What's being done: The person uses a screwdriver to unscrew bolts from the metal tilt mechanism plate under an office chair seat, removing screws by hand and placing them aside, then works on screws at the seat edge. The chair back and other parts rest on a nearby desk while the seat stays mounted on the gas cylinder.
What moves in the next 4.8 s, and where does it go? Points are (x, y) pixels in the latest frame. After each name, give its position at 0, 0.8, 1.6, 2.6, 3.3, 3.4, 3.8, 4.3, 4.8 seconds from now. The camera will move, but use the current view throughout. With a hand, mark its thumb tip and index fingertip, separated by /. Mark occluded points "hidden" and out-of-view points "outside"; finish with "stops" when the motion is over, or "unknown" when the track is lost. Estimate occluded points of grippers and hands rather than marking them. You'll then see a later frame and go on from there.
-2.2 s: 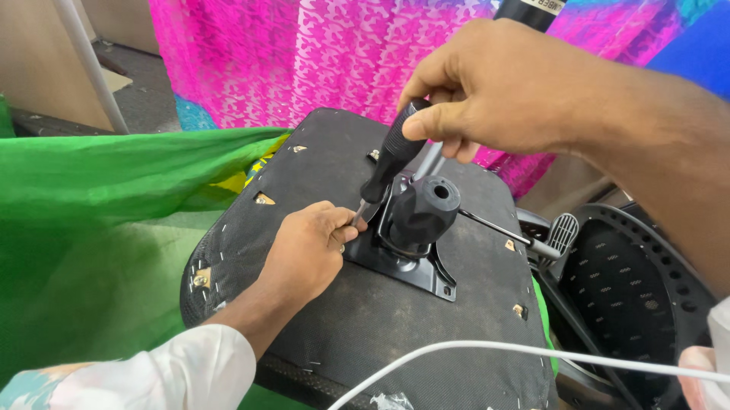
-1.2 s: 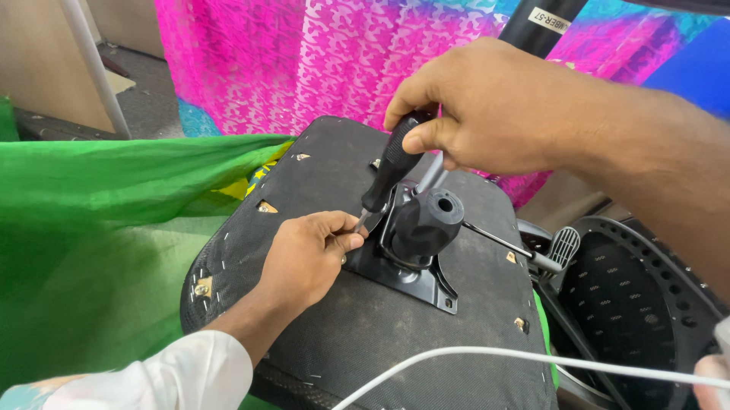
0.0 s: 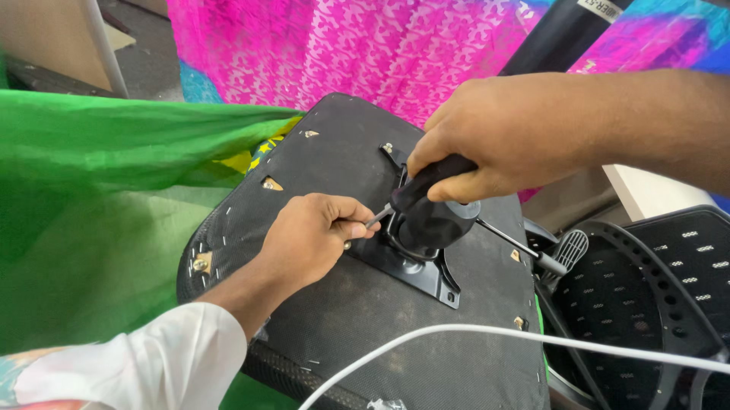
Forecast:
black-handled screwdriver: (411, 195) (401, 193) (407, 244) outside outside outside outside outside outside
left hand: (364, 229)/(374, 224) (363, 232)/(371, 223) (355, 238)/(365, 232) outside outside outside outside outside outside
right hand: (441, 202)/(422, 176) (433, 196)/(414, 178) (407, 270)/(426, 254) outside outside outside outside outside outside

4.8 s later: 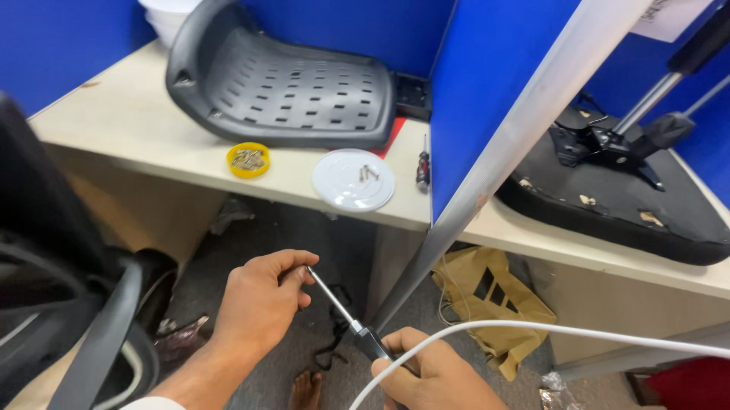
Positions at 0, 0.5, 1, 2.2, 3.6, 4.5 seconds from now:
black-handled screwdriver: (367, 341) outside outside hidden hidden hidden
silver bolt: (308, 269) outside outside outside hidden hidden
left hand: (305, 269)/(312, 261) outside outside outside unknown
right hand: (369, 358)/(377, 368) outside outside unknown

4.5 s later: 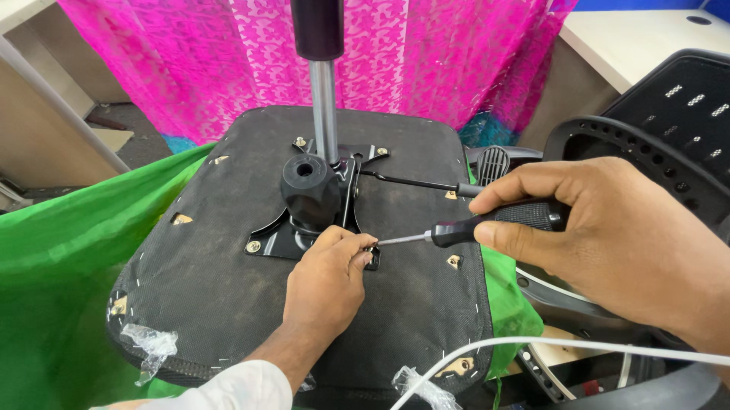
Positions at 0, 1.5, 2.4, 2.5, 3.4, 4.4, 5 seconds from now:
black-handled screwdriver: (456, 232) (472, 221) (466, 236) (459, 232) (453, 233) (456, 236) (451, 241)
left hand: (368, 252)/(374, 242) (378, 258)/(378, 253) (351, 242)/(347, 242) (360, 246)/(355, 242) (366, 249)/(375, 240) (372, 254)/(373, 242) (368, 255)/(377, 247)
right hand: (482, 238)/(488, 228) (486, 208)/(493, 193) (492, 222)/(490, 194) (486, 213)/(485, 182) (477, 213)/(480, 188) (478, 228)/(486, 210) (472, 235)/(483, 218)

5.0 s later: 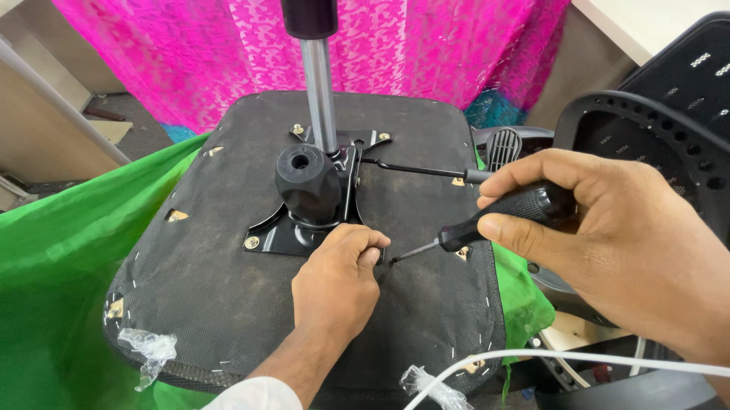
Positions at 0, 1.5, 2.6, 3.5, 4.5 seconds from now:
black-handled screwdriver: (465, 233) (449, 227) (451, 232) (453, 237) (454, 238)
left hand: (375, 250)/(385, 242) (383, 245)/(384, 229) (389, 246)/(390, 232) (364, 239)/(382, 234) (378, 239)/(372, 234)
right hand: (489, 227)/(500, 207) (455, 226)/(475, 203) (465, 233)/(483, 218) (459, 251)/(473, 233) (464, 253)/(476, 239)

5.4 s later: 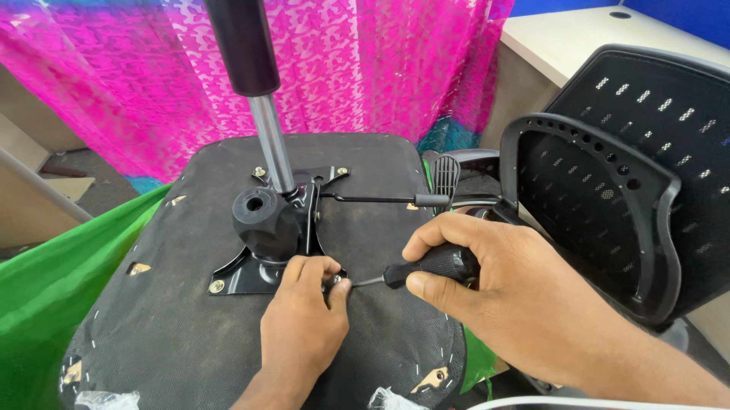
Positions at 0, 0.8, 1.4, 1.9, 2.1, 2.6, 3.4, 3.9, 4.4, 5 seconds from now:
black-handled screwdriver: (401, 273) (380, 242) (368, 247) (368, 247) (365, 247) (352, 228) (346, 231) (351, 232) (342, 240) (429, 269)
right hand: (414, 289)/(422, 273) (386, 236)/(395, 219) (369, 236)/(384, 224) (359, 236)/(373, 214) (366, 244)/(364, 213) (339, 208)/(335, 179) (305, 196)/(330, 160) (323, 204)/(349, 179) (290, 206)/(346, 195) (446, 236)/(466, 234)

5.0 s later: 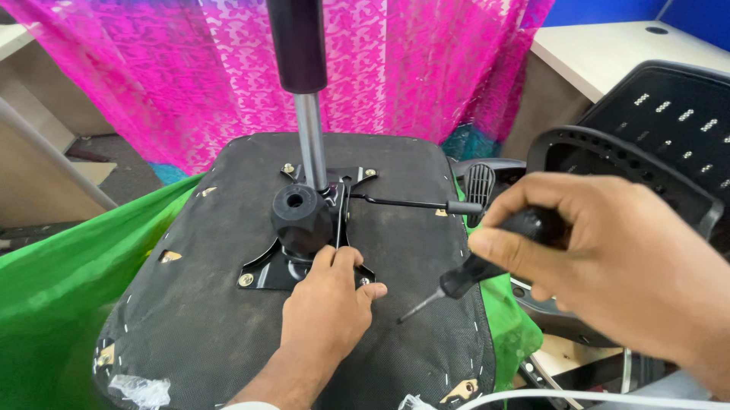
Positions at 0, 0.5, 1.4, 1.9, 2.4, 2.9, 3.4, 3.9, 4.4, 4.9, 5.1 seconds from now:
black-handled screwdriver: (463, 277) (459, 285) (455, 283) (455, 284) (455, 286) stops
left hand: (377, 286)/(359, 273) (357, 299)/(372, 275) (370, 287)/(362, 279) (359, 309)/(366, 277) (374, 292)/(358, 275) (359, 291)/(361, 275) (360, 300)/(371, 291) (360, 300)/(362, 284) (375, 286)/(357, 280) (367, 282)/(359, 270) (368, 290)/(360, 276)
right hand: (483, 245)/(503, 244) (469, 262)/(489, 264) (451, 261)/(481, 264) (451, 262)/(479, 263) (455, 265)/(479, 266) (453, 261)/(477, 265) (452, 261)/(479, 264) (449, 262)/(474, 264) (452, 261)/(476, 263) (450, 261)/(478, 267) (451, 263)/(478, 269)

